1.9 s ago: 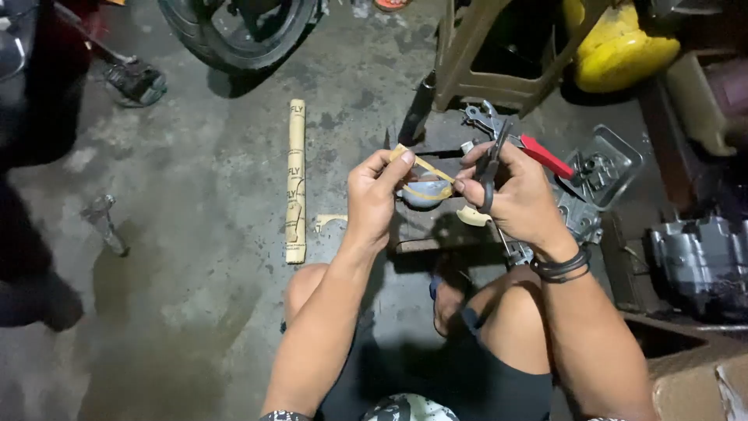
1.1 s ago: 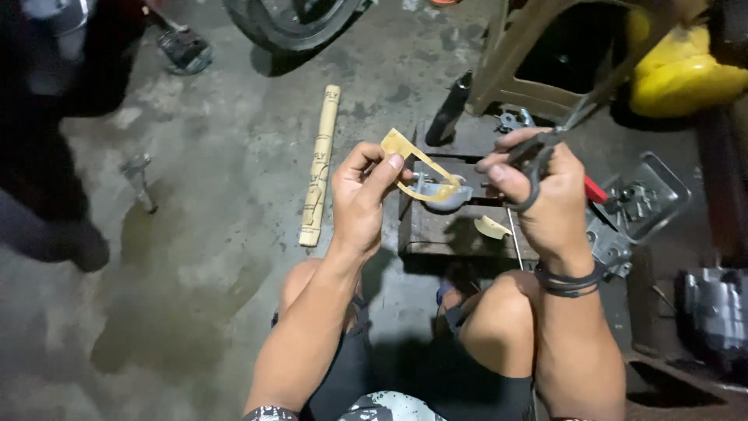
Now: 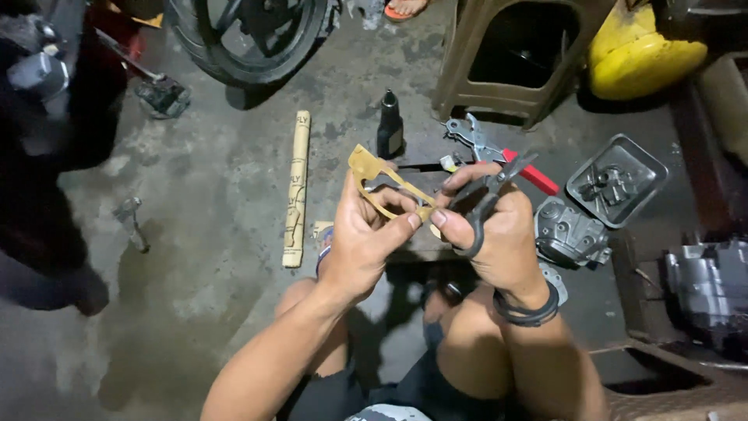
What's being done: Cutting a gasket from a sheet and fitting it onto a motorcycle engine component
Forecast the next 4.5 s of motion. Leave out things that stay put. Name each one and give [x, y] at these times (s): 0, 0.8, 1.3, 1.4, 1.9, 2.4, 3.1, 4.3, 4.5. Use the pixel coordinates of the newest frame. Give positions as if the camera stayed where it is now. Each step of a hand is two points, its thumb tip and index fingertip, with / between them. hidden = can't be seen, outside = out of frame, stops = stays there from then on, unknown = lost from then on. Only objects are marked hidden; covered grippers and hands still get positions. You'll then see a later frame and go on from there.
tan paper gasket cutout: [388, 187] [368, 176] [354, 179] [352, 175] [357, 178] [355, 180] [350, 186] [298, 161] [313, 145]
black-handled scissors: [489, 201] [459, 204] [446, 203] [442, 200] [441, 205] [437, 212] [442, 206] [448, 213] [481, 186]
left hand: [417, 217]/[393, 169] [393, 212]/[360, 169] [378, 216]/[354, 176] [373, 216]/[348, 174] [375, 222]/[335, 177] [367, 230]/[361, 226] [364, 235]/[354, 230] [316, 194]/[294, 164] [321, 173]/[303, 147]
right hand: [431, 211]/[449, 185] [405, 204]/[430, 183] [388, 207]/[411, 187] [388, 205]/[408, 186] [391, 214]/[413, 189] [383, 216]/[406, 191] [386, 222]/[405, 196] [419, 239]/[437, 203] [457, 205]/[482, 190]

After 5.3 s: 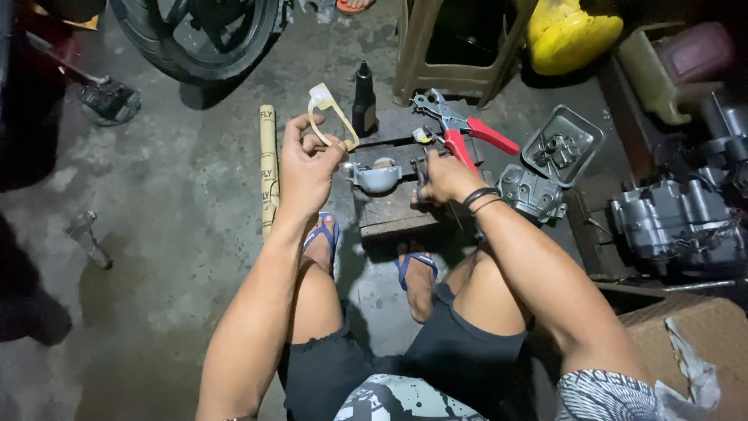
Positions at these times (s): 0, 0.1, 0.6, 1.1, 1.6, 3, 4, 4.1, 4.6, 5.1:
tan paper gasket cutout: [332, 118] [334, 119] [371, 132] [396, 104] [389, 102] [283, 97] [310, 98] [313, 98] [312, 86] [303, 68]
red-handled revolving hole punch pliers: [456, 126] [456, 126] [456, 126] [456, 126] [460, 117] [375, 189] [391, 194] [394, 198] [386, 179] [378, 164]
left hand: [342, 144]/[321, 119] [343, 145]/[322, 120] [377, 159]/[360, 129] [401, 133]/[387, 109] [397, 127]/[380, 106] [316, 126]/[281, 105] [335, 128]/[302, 107] [338, 128]/[302, 110] [336, 118]/[304, 90] [322, 101]/[292, 82]
right hand: [419, 202]/[431, 170] [412, 202]/[427, 164] [407, 157]/[409, 150] [451, 151]/[483, 108] [458, 150]/[481, 114] [367, 215]/[372, 157] [374, 233]/[368, 216] [378, 234]/[375, 225] [380, 221]/[386, 214] [374, 214]/[370, 180]

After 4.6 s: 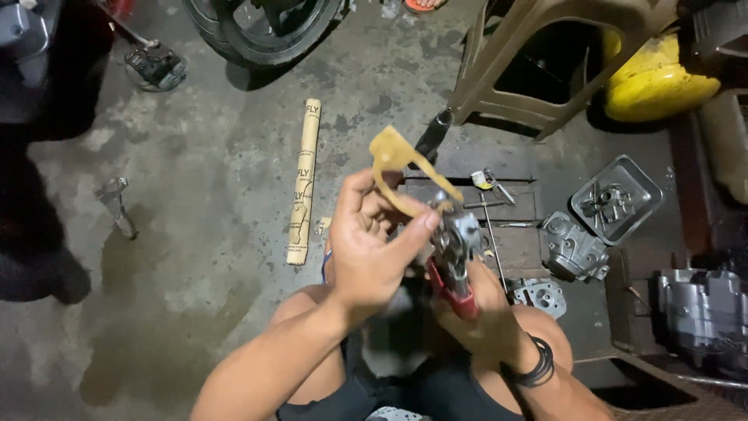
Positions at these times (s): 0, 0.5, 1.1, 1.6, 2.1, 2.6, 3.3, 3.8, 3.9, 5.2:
tan paper gasket cutout: [410, 173] [398, 139] [400, 142] [401, 161] [399, 150] [402, 156] [397, 159] [384, 172] [386, 161] [402, 200]
red-handled revolving hole punch pliers: [453, 257] [444, 231] [451, 232] [456, 244] [444, 240] [449, 241] [452, 241] [450, 243] [444, 241] [457, 235]
left hand: [432, 218]/[399, 172] [414, 183]/[380, 147] [420, 188]/[387, 156] [423, 208]/[389, 173] [414, 198]/[382, 165] [423, 203]/[389, 169] [421, 204]/[388, 170] [417, 211]/[379, 174] [414, 206]/[378, 170] [387, 235]/[409, 182]
right hand: [438, 301]/[444, 292] [429, 284]/[429, 242] [433, 287]/[435, 250] [431, 276]/[439, 262] [428, 284]/[433, 259] [430, 285]/[433, 253] [430, 281]/[436, 252] [426, 279]/[438, 266] [424, 279]/[437, 263] [448, 288]/[455, 257]

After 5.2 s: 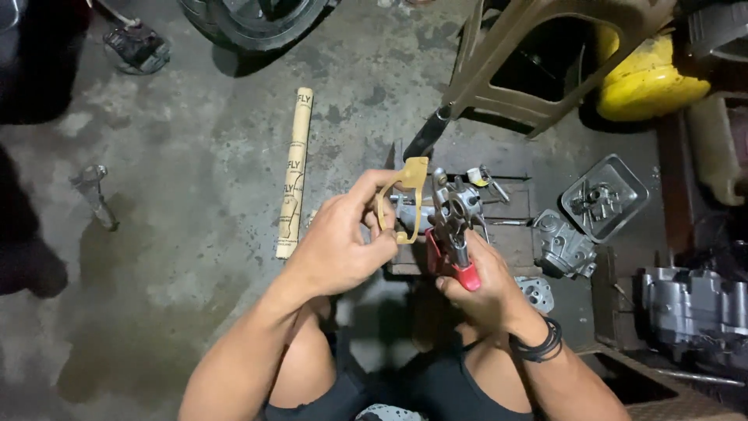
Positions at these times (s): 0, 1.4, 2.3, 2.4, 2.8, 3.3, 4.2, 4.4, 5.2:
tan paper gasket cutout: [402, 199] [421, 226] [418, 226] [417, 228] [417, 227] [417, 230] [402, 219] stops
red-handled revolving hole punch pliers: [453, 233] [454, 257] [452, 257] [453, 258] [453, 259] [454, 257] [443, 237] stops
left hand: [385, 235]/[409, 180] [408, 215]/[411, 230] [406, 220]/[395, 237] [406, 219]/[391, 240] [405, 217]/[390, 239] [406, 221]/[393, 237] [398, 202]/[395, 214] [393, 196]/[389, 205] [393, 193]/[394, 202]
right hand: [444, 286]/[450, 255] [444, 292]/[445, 271] [441, 294]/[454, 283] [439, 293]/[445, 286] [439, 295]/[453, 287] [439, 293]/[458, 287] [425, 273]/[422, 255] [418, 278]/[419, 256] [411, 281]/[419, 265]

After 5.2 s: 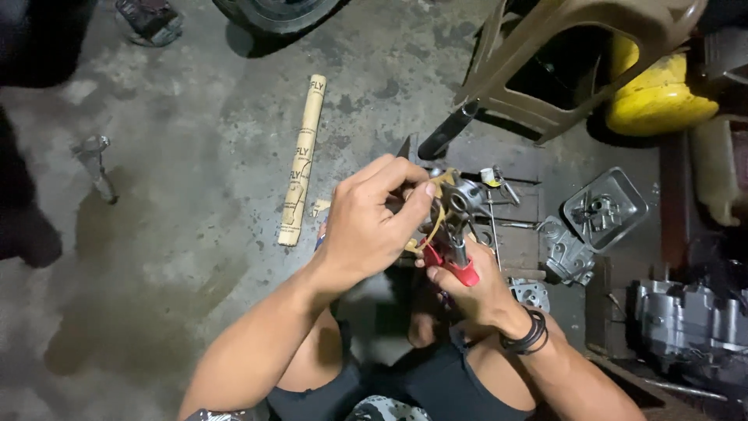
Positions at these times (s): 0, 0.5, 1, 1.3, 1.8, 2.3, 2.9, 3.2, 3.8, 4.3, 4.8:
tan paper gasket cutout: [432, 210] [437, 210] [442, 211] [440, 212] [452, 233] [446, 239] [460, 227] [455, 225] [451, 224] [445, 218] [445, 218]
red-handled revolving hole punch pliers: [456, 232] [449, 234] [449, 234] [447, 235] [461, 248] [462, 255] [462, 249] [455, 249] [454, 248] [448, 246] [452, 242]
left hand: [428, 181]/[426, 190] [435, 186]/[431, 195] [440, 187]/[433, 197] [442, 199]/[433, 207] [454, 233]/[449, 236] [465, 247]/[457, 247] [454, 231]/[450, 237] [450, 223]/[444, 229] [442, 220]/[434, 228] [437, 214]/[428, 222] [447, 216]/[447, 213]
right hand: [425, 273]/[433, 259] [434, 281]/[438, 267] [433, 284]/[431, 254] [427, 288]/[427, 264] [417, 279]/[426, 273] [433, 282]/[438, 279] [428, 279]/[438, 271] [429, 283]/[434, 265] [424, 290]/[432, 280] [424, 292]/[437, 287] [432, 274]/[438, 261]

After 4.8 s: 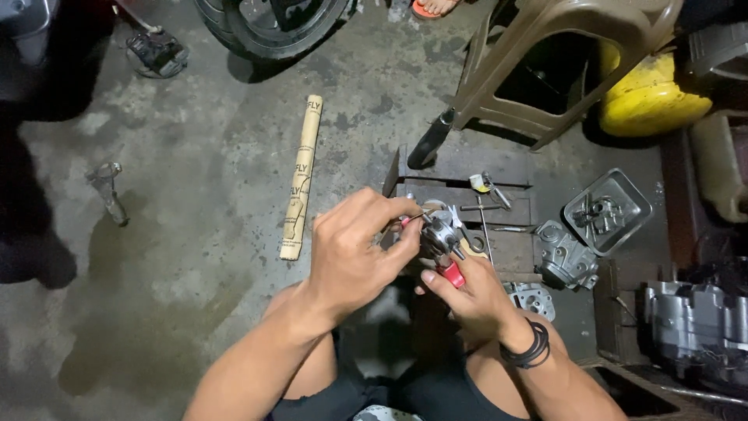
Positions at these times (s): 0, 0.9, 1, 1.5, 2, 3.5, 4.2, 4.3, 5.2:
tan paper gasket cutout: [415, 218] [395, 201] [403, 202] [437, 204] [465, 199] [454, 207] [441, 240] [429, 261] [420, 327]
red-handled revolving hole punch pliers: [438, 246] [476, 204] [487, 199] [492, 207] [508, 206] [497, 210] [481, 223] [469, 235] [464, 273]
left hand: [417, 216]/[416, 212] [390, 182]/[390, 174] [401, 183]/[400, 177] [435, 198]/[429, 181] [451, 238]/[447, 189] [463, 242]/[457, 246] [426, 216]/[425, 200] [434, 222]/[437, 203] [452, 261]/[457, 251]
right hand: [420, 278]/[427, 265] [459, 237]/[460, 213] [464, 228]/[470, 215] [454, 240]/[474, 227] [468, 236]/[490, 223] [471, 246]/[488, 231] [455, 263]/[466, 241] [452, 273]/[461, 251] [450, 334]/[435, 295]

